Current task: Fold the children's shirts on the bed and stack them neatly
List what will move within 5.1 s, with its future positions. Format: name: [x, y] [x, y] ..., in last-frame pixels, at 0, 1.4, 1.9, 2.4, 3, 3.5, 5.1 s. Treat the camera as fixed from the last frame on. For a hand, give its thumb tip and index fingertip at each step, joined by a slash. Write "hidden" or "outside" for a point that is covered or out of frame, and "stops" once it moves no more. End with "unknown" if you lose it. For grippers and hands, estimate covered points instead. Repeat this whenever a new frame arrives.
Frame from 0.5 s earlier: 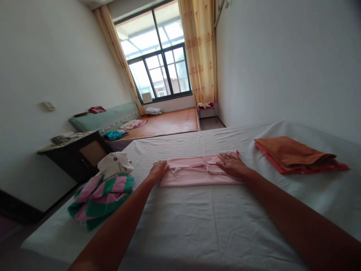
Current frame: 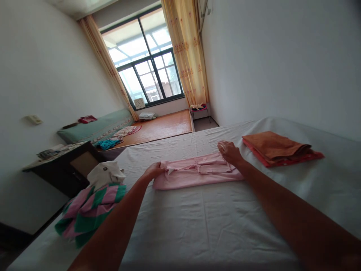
light pink shirt: [197, 171] [206, 166] [194, 162] [264, 144] [225, 151] stops
white T-shirt with panda print: [105, 174] [105, 174] [105, 174] [105, 174] [105, 174] [113, 176] [201, 166]
green and pink striped shirt: [90, 211] [90, 211] [90, 211] [90, 211] [90, 211] [90, 211] [115, 172]
left hand: [168, 169]/[165, 170] [205, 175]/[206, 165] [196, 167]/[195, 158] [198, 170]/[198, 163] [189, 180]/[193, 173] [106, 172]/[111, 167] [113, 177]/[113, 174]
right hand: [217, 149]/[217, 146] [219, 155]/[227, 146] [213, 148]/[216, 146] [285, 138]/[303, 127] [202, 168]/[203, 163] [195, 173]/[192, 167] [231, 140]/[230, 140]

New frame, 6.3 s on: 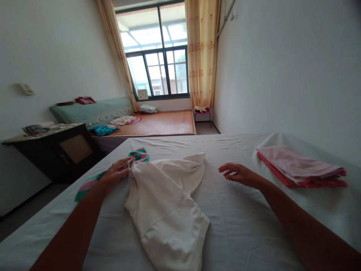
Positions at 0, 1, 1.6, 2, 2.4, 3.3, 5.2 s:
white T-shirt with panda print: [166, 203] [189, 196] [191, 156] [189, 164] [193, 161] [199, 180] [193, 179]
left hand: [133, 169]/[133, 159] [155, 215]/[156, 217] [158, 129]/[155, 129] [174, 165]/[173, 167] [168, 200]/[174, 195] [173, 155]/[176, 151] [157, 180]/[160, 181]
right hand: [225, 177]/[219, 171] [232, 150]/[230, 150] [237, 123]/[241, 117] [214, 172]/[210, 161] [235, 163]/[232, 162] unknown

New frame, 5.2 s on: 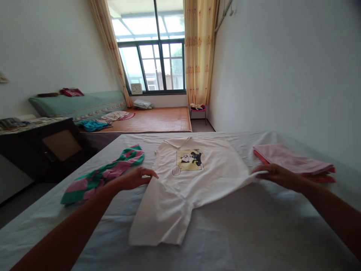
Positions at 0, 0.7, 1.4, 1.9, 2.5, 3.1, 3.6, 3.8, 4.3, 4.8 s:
white T-shirt with panda print: [192, 177] [198, 156] [202, 162] [192, 162] [188, 164] [191, 166] [199, 162] stops
right hand: [257, 176]/[250, 174] [240, 155]/[238, 150] [241, 160]/[239, 157] [204, 165]/[200, 158] [184, 150]/[186, 155] [187, 160]/[185, 163] [185, 157]/[183, 153] [203, 153]/[203, 148] [209, 163]/[205, 155] [233, 165]/[231, 157]

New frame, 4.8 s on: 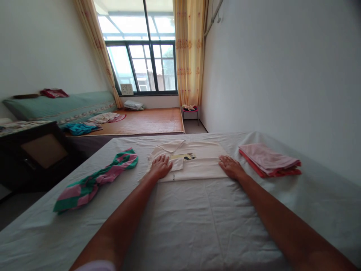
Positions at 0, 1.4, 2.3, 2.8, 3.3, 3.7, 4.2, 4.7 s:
white T-shirt with panda print: [193, 162] [193, 162] [192, 159] [194, 163] [190, 164] [188, 167] [186, 166] [186, 164]
left hand: [172, 163]/[169, 157] [170, 161]/[169, 156] [165, 123]/[163, 124] [156, 160]/[159, 160] [149, 157]/[153, 156] [151, 157]/[157, 154] [154, 167]/[157, 167] [153, 165]/[154, 165]
right hand: [220, 164]/[220, 157] [208, 145]/[208, 142] [215, 138]/[214, 138] [223, 154]/[223, 156] [207, 152]/[201, 151] [177, 162]/[172, 161] [176, 162]/[174, 164] [180, 169]/[178, 169]

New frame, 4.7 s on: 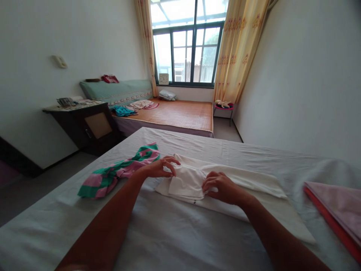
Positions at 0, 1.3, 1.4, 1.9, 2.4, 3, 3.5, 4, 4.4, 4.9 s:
white T-shirt with panda print: [217, 190] [224, 190] [224, 190] [221, 187] [216, 186] [204, 187] [208, 187] [181, 187] [180, 182] [181, 180]
left hand: [174, 176]/[175, 176] [197, 184]/[202, 173] [197, 183]/[203, 174] [197, 184]/[202, 175] [197, 185]/[202, 175] [196, 185]/[201, 175] [194, 187]/[203, 184] [182, 163]/[184, 156] [169, 166]/[176, 160] [180, 170]/[183, 163]
right hand: [207, 194]/[205, 193] [210, 175]/[208, 168] [217, 175]/[216, 167] [273, 188]/[282, 185] [266, 183]/[266, 180] [219, 176]/[223, 174] [240, 195]/[240, 191] [174, 176]/[173, 170] [195, 173]/[190, 169] [187, 182]/[186, 170]

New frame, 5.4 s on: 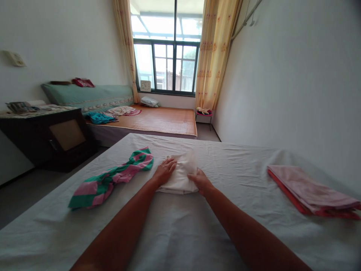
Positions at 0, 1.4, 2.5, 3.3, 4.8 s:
white T-shirt with panda print: [179, 175] [316, 188] [321, 173] stops
green and pink striped shirt: [112, 178] [112, 178] [196, 173] [195, 176] [202, 123]
left hand: [174, 165]/[176, 162] [174, 169]/[177, 165] [188, 178]/[188, 173] [172, 161]/[173, 161] [170, 116]/[168, 113]
right hand: [185, 173]/[186, 168] [274, 174]/[272, 169] [219, 164]/[218, 165] [224, 166]/[223, 164] [244, 122]/[242, 122]

